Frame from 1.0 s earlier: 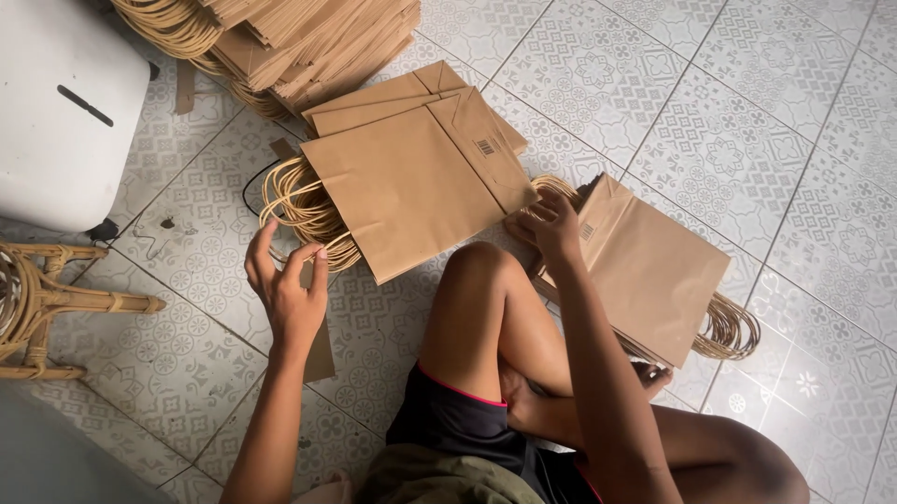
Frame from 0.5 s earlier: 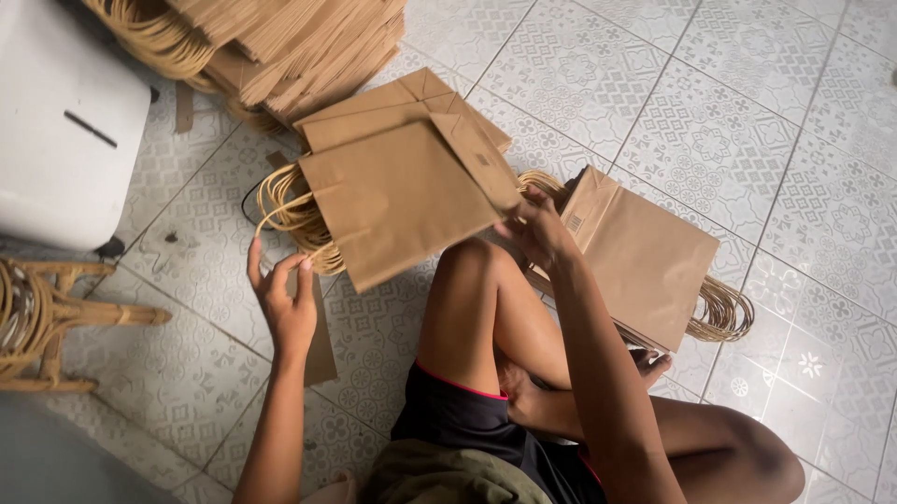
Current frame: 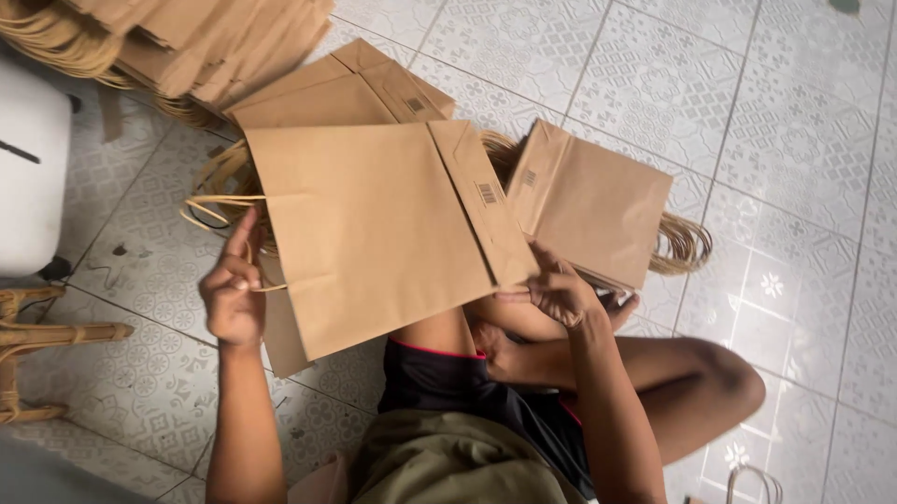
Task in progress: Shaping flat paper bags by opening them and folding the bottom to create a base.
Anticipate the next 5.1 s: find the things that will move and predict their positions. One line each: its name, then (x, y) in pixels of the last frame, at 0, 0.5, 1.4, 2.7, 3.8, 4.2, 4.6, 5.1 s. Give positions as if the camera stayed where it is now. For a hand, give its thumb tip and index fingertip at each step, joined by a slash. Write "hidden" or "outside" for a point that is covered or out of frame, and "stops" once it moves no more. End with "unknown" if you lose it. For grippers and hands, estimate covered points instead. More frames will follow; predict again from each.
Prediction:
brown kraft paper bag with twisted handles and barcode: (390, 231) (514, 293) (644, 389) (569, 387) (552, 395) (563, 401) (568, 402) (593, 420)
left hand: (242, 286)/(257, 294) (358, 217)/(368, 221) (515, 384)/(519, 318) (498, 447)/(509, 409) (498, 429)/(495, 449) (507, 428)/(486, 457) (515, 442)/(508, 453) (546, 469)/(559, 449)
right hand: (530, 281)/(519, 232) (599, 401)/(591, 373) (634, 483)/(656, 452) (656, 486)/(659, 446) outside outside outside (647, 498)/(646, 457)

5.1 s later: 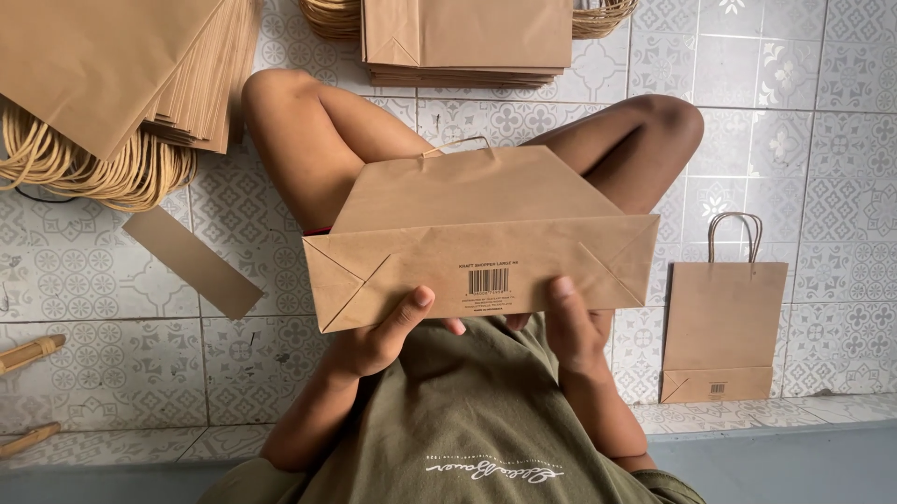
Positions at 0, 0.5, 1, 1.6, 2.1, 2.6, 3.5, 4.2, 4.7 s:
brown kraft paper bag with twisted handles and barcode: (476, 234) (514, 231) (492, 242) (521, 239) (475, 233) (492, 239) (490, 232) (479, 232) (444, 199)
left hand: (428, 301)/(444, 276) (451, 314)/(452, 335) (451, 297)/(467, 340) (381, 341)/(459, 326) (392, 285)/(417, 303) (459, 281)/(469, 285) (404, 273)/(405, 248) (388, 259)/(383, 298) (388, 269)/(387, 256)
right hand: (558, 286)/(552, 249) (573, 278)/(576, 264) (513, 302)/(488, 310) (560, 288)/(536, 281) (597, 286)/(567, 263) (566, 292)/(557, 269) (607, 274)/(610, 251) (598, 281)/(577, 264) (589, 295)/(570, 254)

